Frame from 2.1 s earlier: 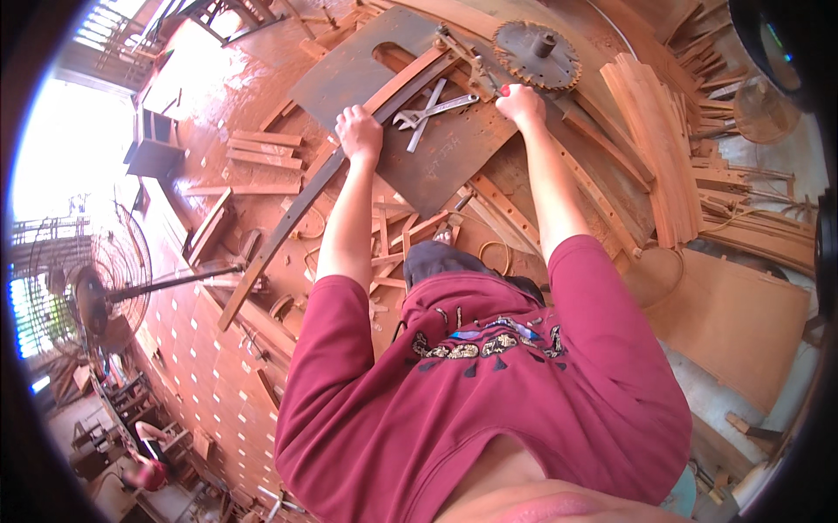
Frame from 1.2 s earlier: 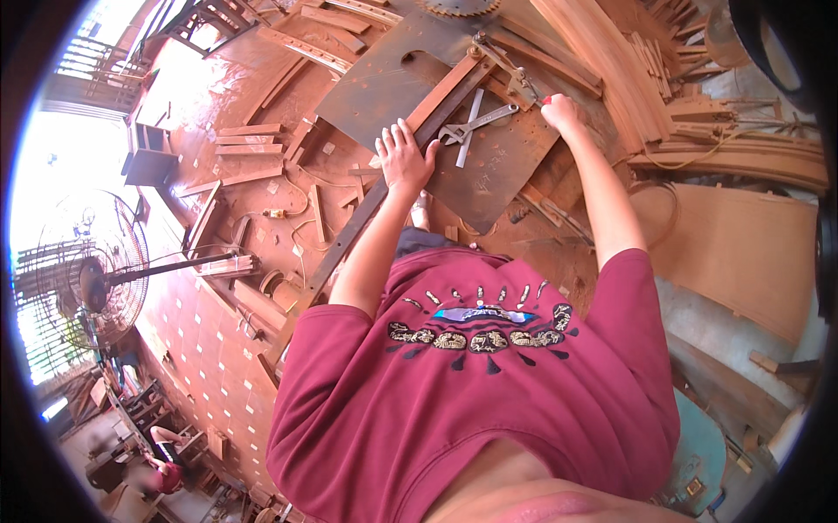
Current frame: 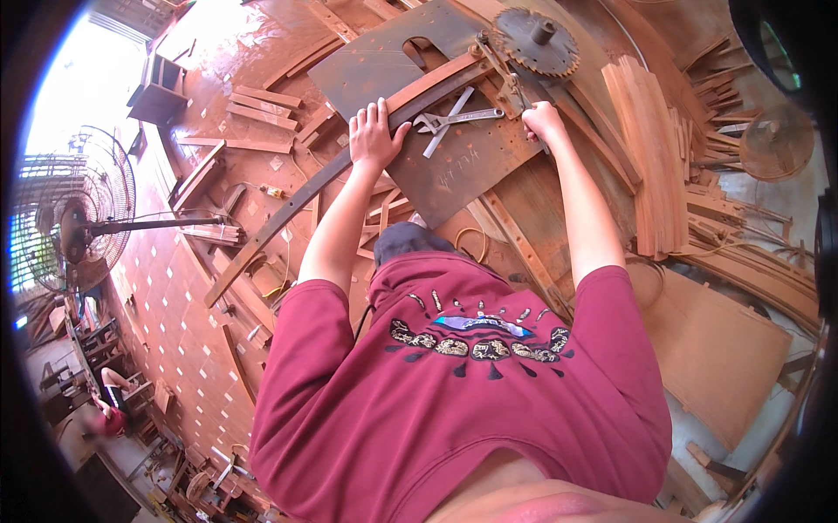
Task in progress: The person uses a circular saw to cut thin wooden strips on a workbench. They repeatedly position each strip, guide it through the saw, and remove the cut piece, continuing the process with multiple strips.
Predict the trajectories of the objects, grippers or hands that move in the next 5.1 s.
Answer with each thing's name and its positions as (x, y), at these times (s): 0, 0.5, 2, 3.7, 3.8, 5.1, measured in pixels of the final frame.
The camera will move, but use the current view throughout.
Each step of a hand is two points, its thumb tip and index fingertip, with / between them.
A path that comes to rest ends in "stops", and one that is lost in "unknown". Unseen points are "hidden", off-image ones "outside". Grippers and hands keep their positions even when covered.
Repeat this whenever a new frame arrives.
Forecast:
long curved wooden strip: (406, 95) (397, 90) (446, 140) (443, 121) stops
sliding metal saw table with long fence: (429, 110) (423, 109) (461, 151) (463, 143) stops
toggle clamp with red handle: (517, 95) (505, 85) (562, 151) (550, 132) stops
left hand: (408, 123)/(381, 99) (396, 116)/(373, 93) (444, 174)/(417, 149) (431, 158)/(400, 133) stops
right hand: (529, 117)/(527, 122) (517, 108)/(517, 113) (571, 170)/(573, 169) (564, 157)/(564, 153) (564, 157)/(565, 153) (556, 153)/(554, 155)

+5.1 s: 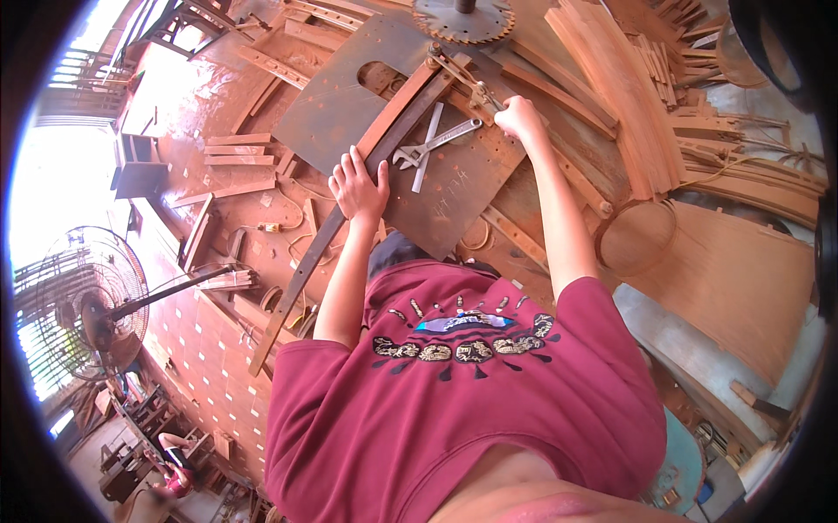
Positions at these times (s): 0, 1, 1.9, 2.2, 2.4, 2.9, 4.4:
long curved wooden strip: (384, 122) (367, 123) (364, 129) (362, 133) (313, 168) (244, 282) hidden
sliding metal saw table with long fence: (406, 133) (400, 133) (414, 141) (421, 149) (427, 157) (435, 158) (412, 139)
toggle clamp with red handle: (488, 98) (471, 89) (497, 83) (510, 92) (515, 95) (528, 100) (515, 106)
left hand: (383, 163)/(351, 148) (361, 151)/(343, 137) (346, 163)/(337, 151) (342, 167)/(335, 155) (270, 217)/(270, 200) (228, 307)/(226, 304) (296, 293)/(304, 304)
right hand: (503, 119)/(503, 121) (492, 114)/(493, 105) (501, 99)/(514, 78) (501, 84)/(536, 110) (503, 92)/(534, 112) (517, 96)/(539, 118) (508, 68)/(508, 51)

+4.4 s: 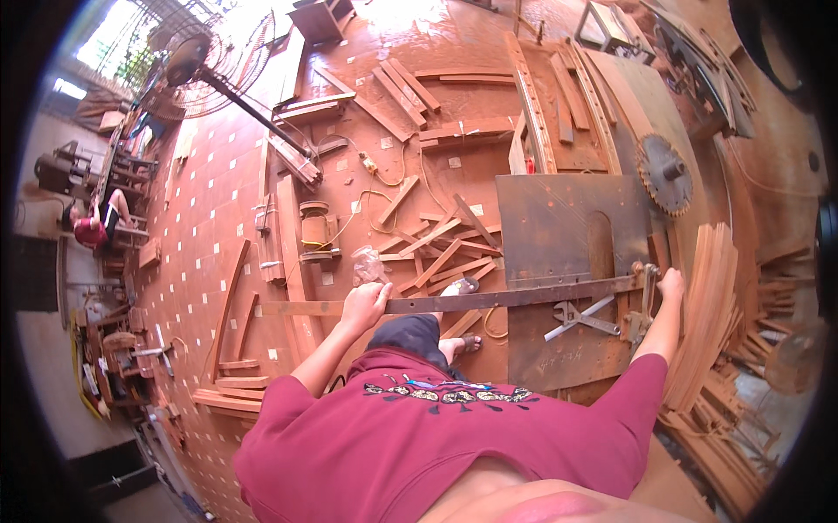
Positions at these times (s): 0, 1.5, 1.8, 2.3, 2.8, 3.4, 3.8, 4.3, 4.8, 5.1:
short wooden strip: hidden (583, 252) (590, 258) (600, 261) (600, 264) (586, 226) (577, 167) (564, 119) (566, 117) (571, 143)
sliding metal saw table with long fence: (574, 280) (566, 283) (567, 280) (574, 280) (578, 281) (566, 247) (562, 191) (551, 141) (552, 138) (556, 165)
toggle clamp with red handle: (642, 322) (642, 322) (638, 329) (638, 320) (642, 326) (632, 280) (626, 224) (617, 174) (619, 172) (624, 198)
left hand: (389, 287)/(381, 296) (560, 272)/(556, 247) (579, 280)/(568, 250) (579, 298)/(574, 256) (578, 292)/(574, 254) (575, 252)/(571, 218) (564, 190)/(560, 158) (553, 138)/(547, 110) (555, 135)/(549, 110) (561, 163)/(555, 137)
right hand: (657, 287)/(668, 275) (603, 267)/(617, 268) (648, 347)/(640, 365) (651, 357)/(639, 367) (668, 354)/(663, 365) (642, 303)/(624, 313) (642, 245)/(626, 259) (632, 187)/(618, 204) (634, 186)/(618, 203) (640, 217)/(623, 233)

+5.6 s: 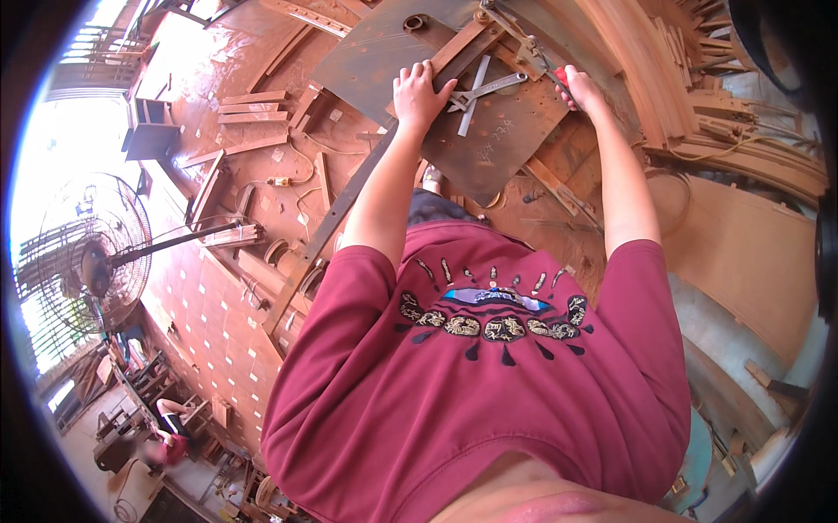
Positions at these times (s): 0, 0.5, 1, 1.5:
short wooden strip: (445, 55) (488, 81) (432, 60) (375, 23)
sliding metal saw table with long fence: (449, 82) (484, 117) (450, 89) (390, 52)
toggle clamp with red handle: (541, 59) (577, 94) (539, 64) (469, 12)
left hand: (455, 81)/(427, 62) (493, 112)/(464, 89) (449, 79)/(421, 62) (385, 41)/(359, 29)
right hand: (565, 65)/(560, 90) (598, 98)/(592, 121) (555, 64)/(554, 87) (485, 13)/(489, 37)

